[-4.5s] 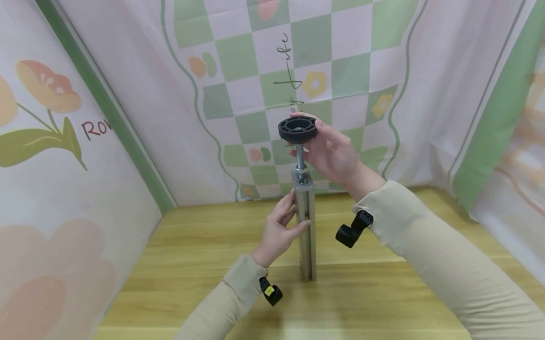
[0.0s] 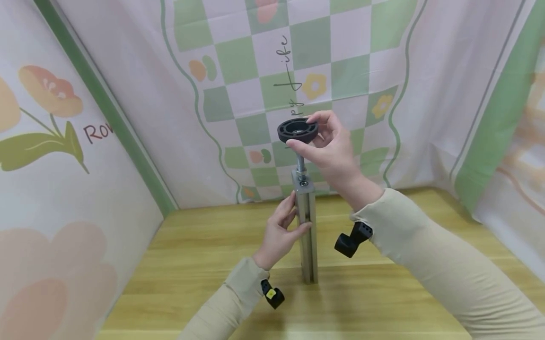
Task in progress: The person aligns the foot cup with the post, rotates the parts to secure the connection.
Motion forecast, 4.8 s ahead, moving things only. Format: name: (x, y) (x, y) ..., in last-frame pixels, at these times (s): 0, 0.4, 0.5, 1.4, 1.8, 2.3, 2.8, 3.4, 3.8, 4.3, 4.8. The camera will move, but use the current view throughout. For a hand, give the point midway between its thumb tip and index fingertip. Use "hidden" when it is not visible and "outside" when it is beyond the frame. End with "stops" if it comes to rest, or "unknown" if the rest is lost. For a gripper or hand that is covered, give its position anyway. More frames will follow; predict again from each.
right hand: (311, 135) (306, 135) (306, 135) (315, 111) (311, 120) (312, 123) (314, 125) (312, 131) (311, 133) (318, 118) (314, 117)

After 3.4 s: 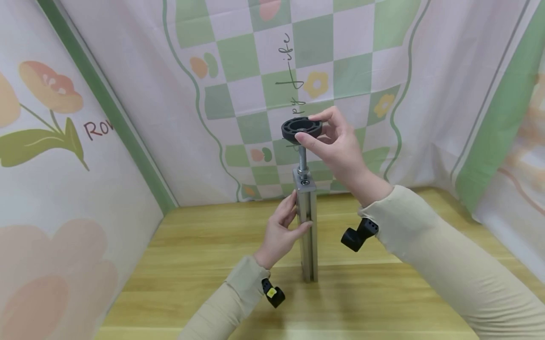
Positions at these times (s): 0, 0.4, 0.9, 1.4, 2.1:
right hand: (314, 130) (314, 132) (321, 117) (317, 116) (318, 123)

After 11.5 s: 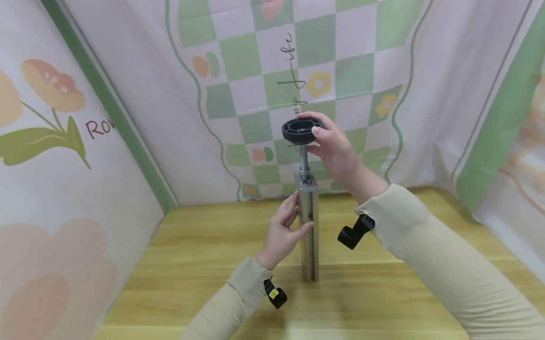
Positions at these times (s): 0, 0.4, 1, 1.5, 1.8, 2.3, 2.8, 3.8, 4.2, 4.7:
right hand: (314, 122) (318, 126) (316, 132) (313, 134) (317, 131) (319, 122) (317, 121) (319, 130) (315, 133) (316, 134)

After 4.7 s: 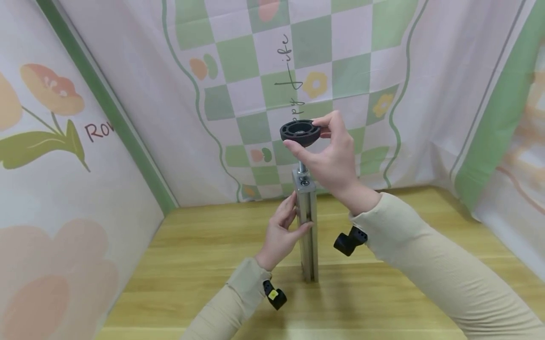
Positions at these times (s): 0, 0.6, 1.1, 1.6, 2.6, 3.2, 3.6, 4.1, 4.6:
right hand: (312, 135) (312, 118) (309, 122) (311, 124) (311, 134) (313, 136) (316, 117) (312, 120) (311, 122)

